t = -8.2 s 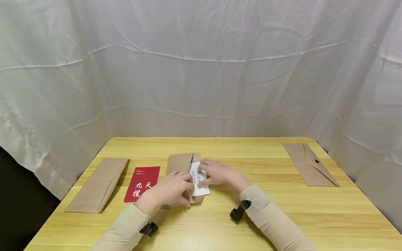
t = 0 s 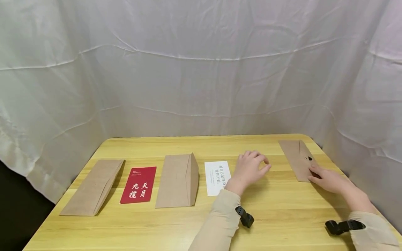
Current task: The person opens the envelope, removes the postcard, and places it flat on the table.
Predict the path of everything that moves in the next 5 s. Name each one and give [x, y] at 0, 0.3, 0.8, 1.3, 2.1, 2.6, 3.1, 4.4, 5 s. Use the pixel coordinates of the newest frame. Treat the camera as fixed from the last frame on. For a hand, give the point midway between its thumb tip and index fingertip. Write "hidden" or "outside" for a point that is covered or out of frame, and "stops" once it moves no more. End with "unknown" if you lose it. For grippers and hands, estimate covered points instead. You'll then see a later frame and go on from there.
brown paper envelope with heart clasp: [302, 160] [296, 161] [287, 164] [281, 166] [269, 171] [259, 174] [253, 177] stops
left hand: [271, 165] [277, 173] [290, 189] [289, 196] [273, 203] [260, 207] [252, 210] [254, 191] [253, 190]
right hand: [308, 171] [304, 173] [298, 176] [292, 179] [281, 187] [270, 190] [266, 193] [260, 180] [254, 173]

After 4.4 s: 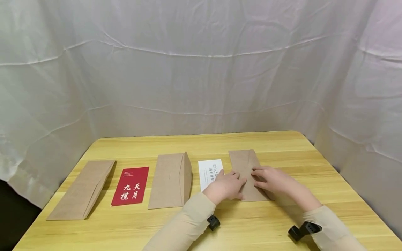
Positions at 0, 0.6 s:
right hand: [254, 178] [248, 171]

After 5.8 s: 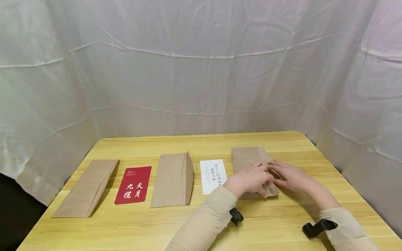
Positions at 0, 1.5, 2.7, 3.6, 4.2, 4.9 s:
red postcard with white lettering: hidden [266, 171] [271, 172] [272, 174] [281, 174] [296, 174]
right hand: [270, 173] [273, 174] [267, 160] [270, 159] [278, 159] [291, 159]

